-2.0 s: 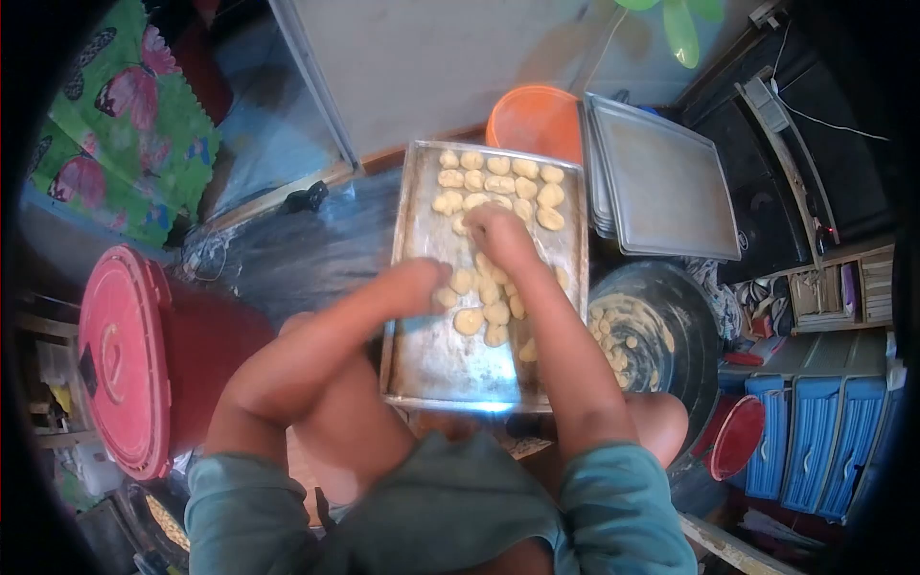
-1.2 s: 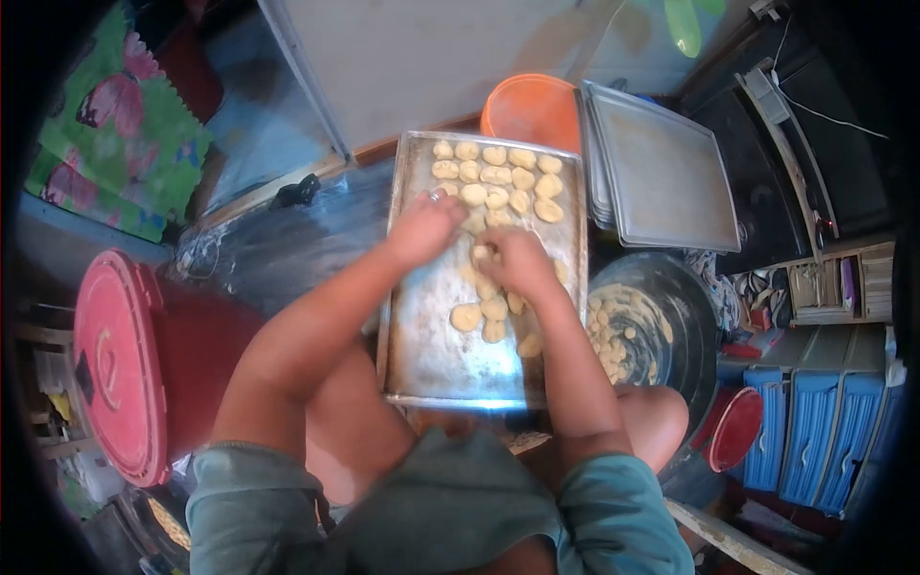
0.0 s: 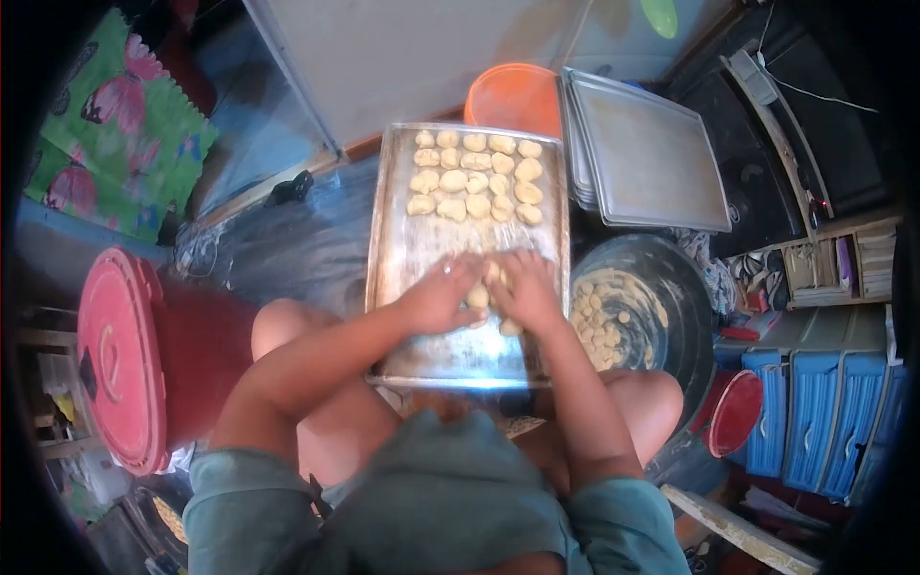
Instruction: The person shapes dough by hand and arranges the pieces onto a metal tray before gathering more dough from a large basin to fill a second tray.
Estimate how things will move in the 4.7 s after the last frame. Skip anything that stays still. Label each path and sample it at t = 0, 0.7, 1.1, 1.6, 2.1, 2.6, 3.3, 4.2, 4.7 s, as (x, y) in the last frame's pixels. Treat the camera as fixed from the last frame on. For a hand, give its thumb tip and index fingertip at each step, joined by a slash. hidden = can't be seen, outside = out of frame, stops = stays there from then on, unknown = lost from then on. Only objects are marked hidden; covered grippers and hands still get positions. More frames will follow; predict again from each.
round dough piece: hidden (417, 257) (412, 244) (408, 228) stops
handful of dough pieces: hidden hidden (510, 312) (465, 328) (480, 327) (511, 324) (694, 303) (487, 322) (487, 322)
left hand: (482, 314)/(482, 265) (417, 273)/(411, 257) (417, 239)/(427, 214) (462, 304)/(460, 259) (473, 311)/(476, 267) (487, 297)/(488, 255) (631, 325)/(640, 289) (438, 249)/(444, 230) (476, 245)/(479, 235)
right hand: (493, 279)/(498, 257) (445, 242)/(449, 217) (398, 306)/(420, 263) (428, 356)/(452, 300) (459, 355)/(469, 325) (495, 342)/(505, 319) (702, 293)/(704, 286) (483, 247)/(489, 230) (512, 243)/(515, 229)

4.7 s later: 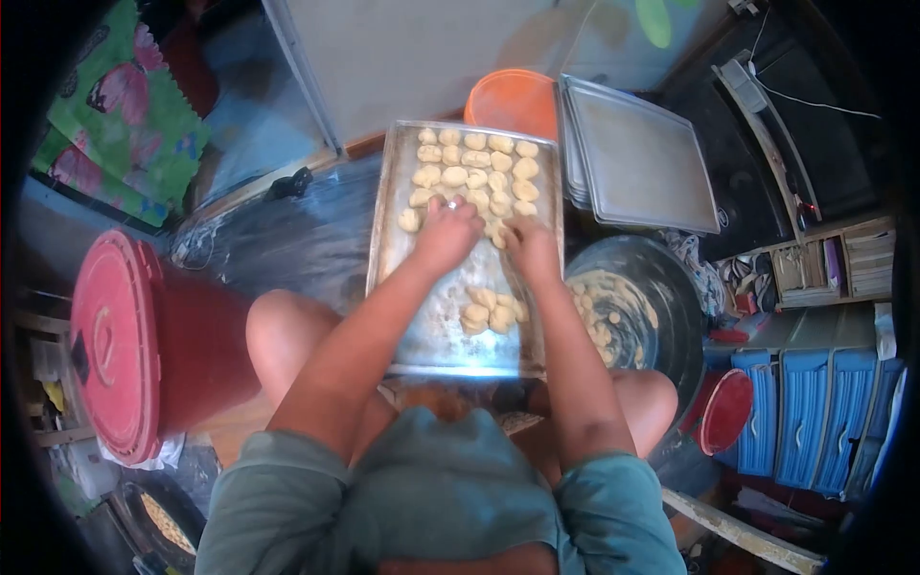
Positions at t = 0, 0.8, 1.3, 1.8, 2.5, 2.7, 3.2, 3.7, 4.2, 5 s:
round dough piece: hidden hidden hidden hidden hidden hidden hidden hidden (507, 257) (534, 260)
left hand: (475, 238)/(478, 228) (495, 248)/(499, 229) (404, 231)/(407, 213) (417, 236)/(418, 220) (402, 232)/(405, 223) (420, 269)/(428, 252) (411, 257)/(416, 247) (442, 267)/(450, 254) (455, 244)/(463, 228) (496, 265)/(503, 253)
right hand: (510, 236)/(513, 223) (535, 240)/(536, 230) (488, 239)/(483, 223) (476, 240)/(474, 227) (432, 258)/(429, 244) (468, 317)/(463, 303) (468, 320)/(464, 303) (500, 275)/(498, 250) (503, 269)/(513, 244) (539, 264)/(541, 251)

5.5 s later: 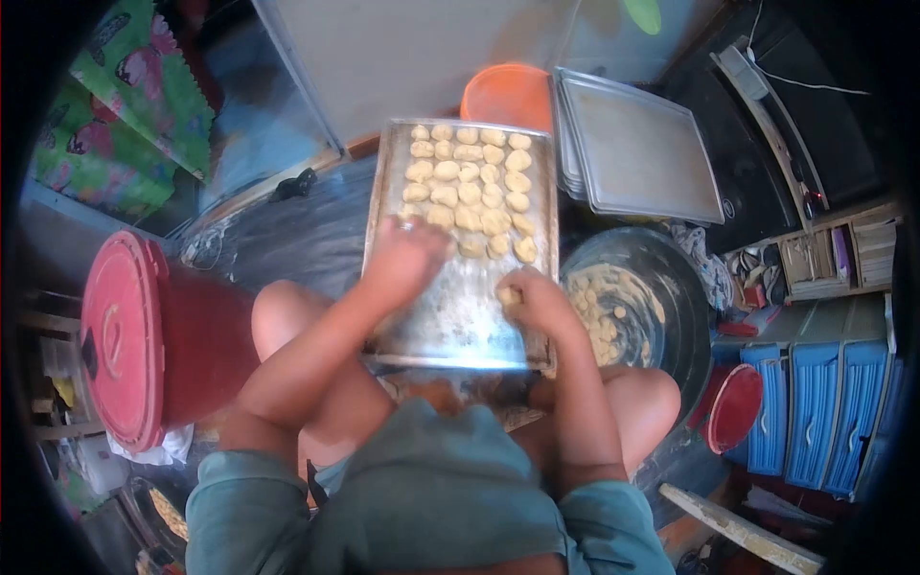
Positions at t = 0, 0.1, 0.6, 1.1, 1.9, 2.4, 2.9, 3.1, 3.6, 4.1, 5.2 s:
round dough piece: (509, 295) (470, 284) (404, 266) stops
handful of dough pieces: hidden hidden hidden hidden hidden hidden hidden hidden hidden (679, 362) (443, 319)
left hand: (436, 261)/(441, 242) (398, 247)/(399, 233) (398, 265)/(402, 255) (409, 250)/(412, 234) (411, 226)/(411, 216) (451, 249)/(455, 224) (618, 290)/(614, 283) (592, 287)/(584, 289) (578, 313)/(595, 297) (633, 302)/(623, 289) (432, 299)/(451, 292)
right hand: (514, 307)/(504, 285) (481, 296)/(467, 274) (419, 282)/(407, 275) (528, 248)/(532, 239) (526, 188)/(531, 172) (637, 234)/(642, 224) (604, 386)/(623, 386) (613, 354)/(624, 365) (592, 335)/(605, 325) (668, 359)/(678, 360) (461, 306)/(455, 294)

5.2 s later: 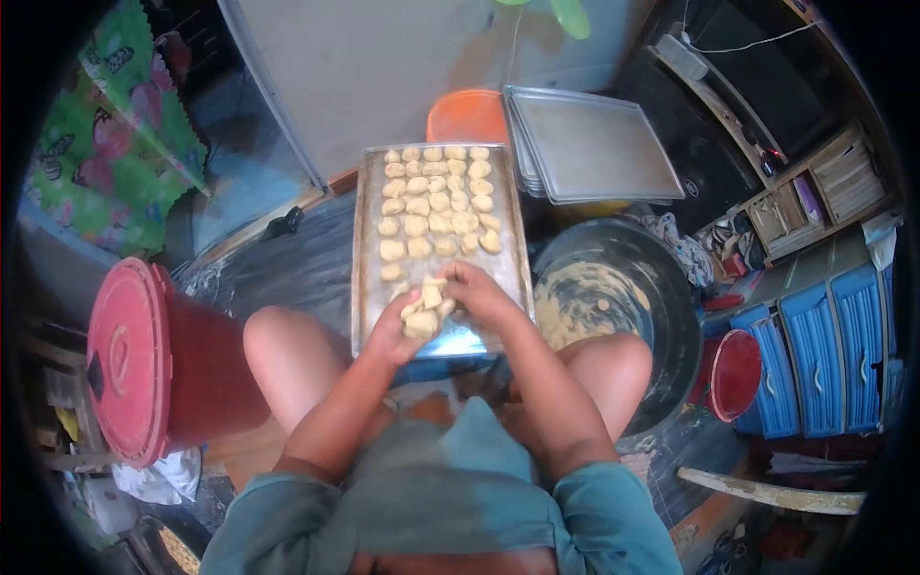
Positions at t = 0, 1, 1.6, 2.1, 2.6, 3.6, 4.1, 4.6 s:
handful of dough pieces: (425, 308) (405, 306) (411, 305) (406, 304) (415, 316) (413, 312) (352, 291) (379, 298)
left hand: (414, 290)/(431, 284) (396, 285)/(409, 278) (406, 287)/(415, 279) (399, 283)/(409, 277) (415, 300)/(428, 290) (399, 283)/(411, 282) (340, 273)/(348, 271) (374, 280)/(378, 275)
right hand: (440, 292)/(434, 284) (455, 273)/(458, 263) (447, 296)/(434, 281) (475, 274)/(471, 266) (477, 279)/(474, 261) (409, 332)/(410, 305) (403, 310)/(400, 290) (407, 307)/(399, 282)

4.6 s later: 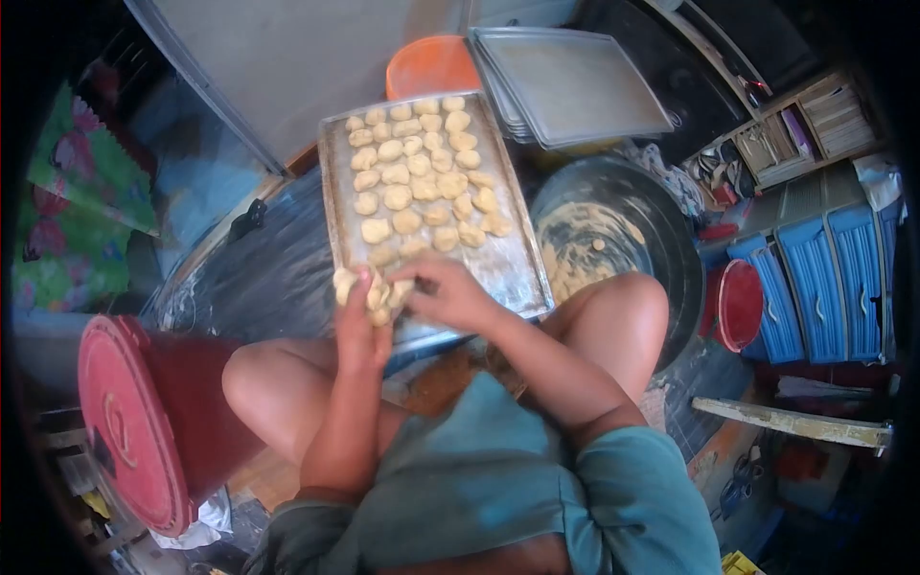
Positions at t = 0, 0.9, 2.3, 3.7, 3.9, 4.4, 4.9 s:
handful of dough pieces: (374, 292) (399, 286) (443, 309) (406, 330) (431, 307) hidden hidden
left hand: (365, 273)/(367, 264) (363, 265)/(400, 259) (440, 308)/(436, 271) (408, 314)/(406, 296) (424, 323)/(421, 277) (450, 319)/(425, 261) (454, 303)/(452, 293)
right hand: (410, 297)/(395, 271) (459, 280)/(457, 263) (487, 271)/(484, 249) (411, 346)/(403, 300) (443, 310)/(439, 290) (466, 322)/(455, 301) (491, 286)/(490, 273)

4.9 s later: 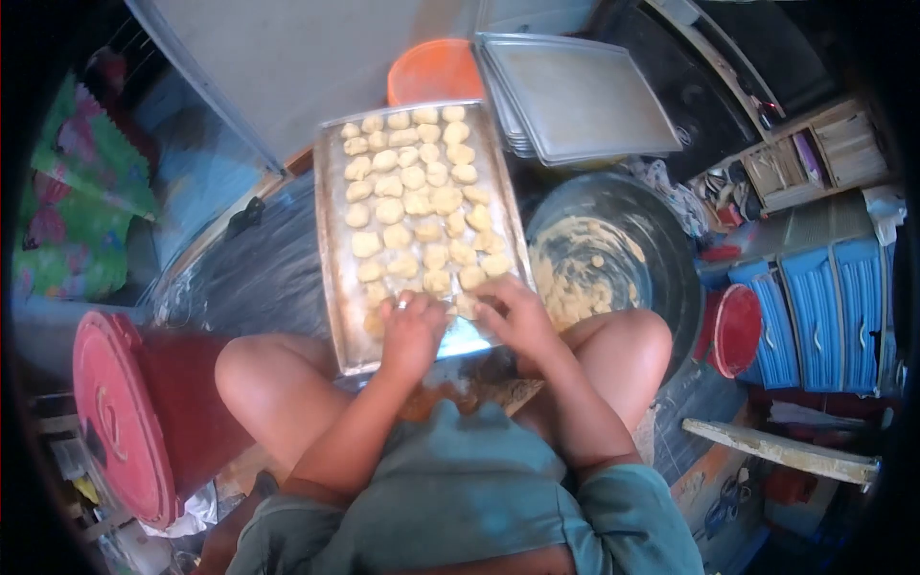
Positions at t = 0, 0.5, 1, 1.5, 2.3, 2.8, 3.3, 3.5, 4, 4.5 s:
round dough piece: hidden hidden hidden hidden (526, 264) (499, 290) (492, 299) stops
small handful of dough pieces: hidden hidden hidden hidden (425, 289) (411, 295) (377, 268) (375, 264) (361, 245) (350, 231)
left hand: (441, 323)/(439, 312) (546, 314)/(552, 289) (624, 270)/(622, 265) (637, 279)/(636, 257) (429, 279)/(451, 260) (423, 274)/(433, 265) (379, 243)/(390, 233) (375, 238)/(387, 227) (360, 220)/(371, 212) (343, 202)/(353, 194)
right hand: (479, 309)/(479, 295) (589, 267)/(597, 251) (558, 283)/(566, 267) (614, 290)/(622, 280) (528, 287)/(528, 271) (520, 294)/(512, 281) (501, 290)/(500, 261) (497, 274)/(498, 238) (474, 188)/(473, 169) (451, 142)/(452, 126)

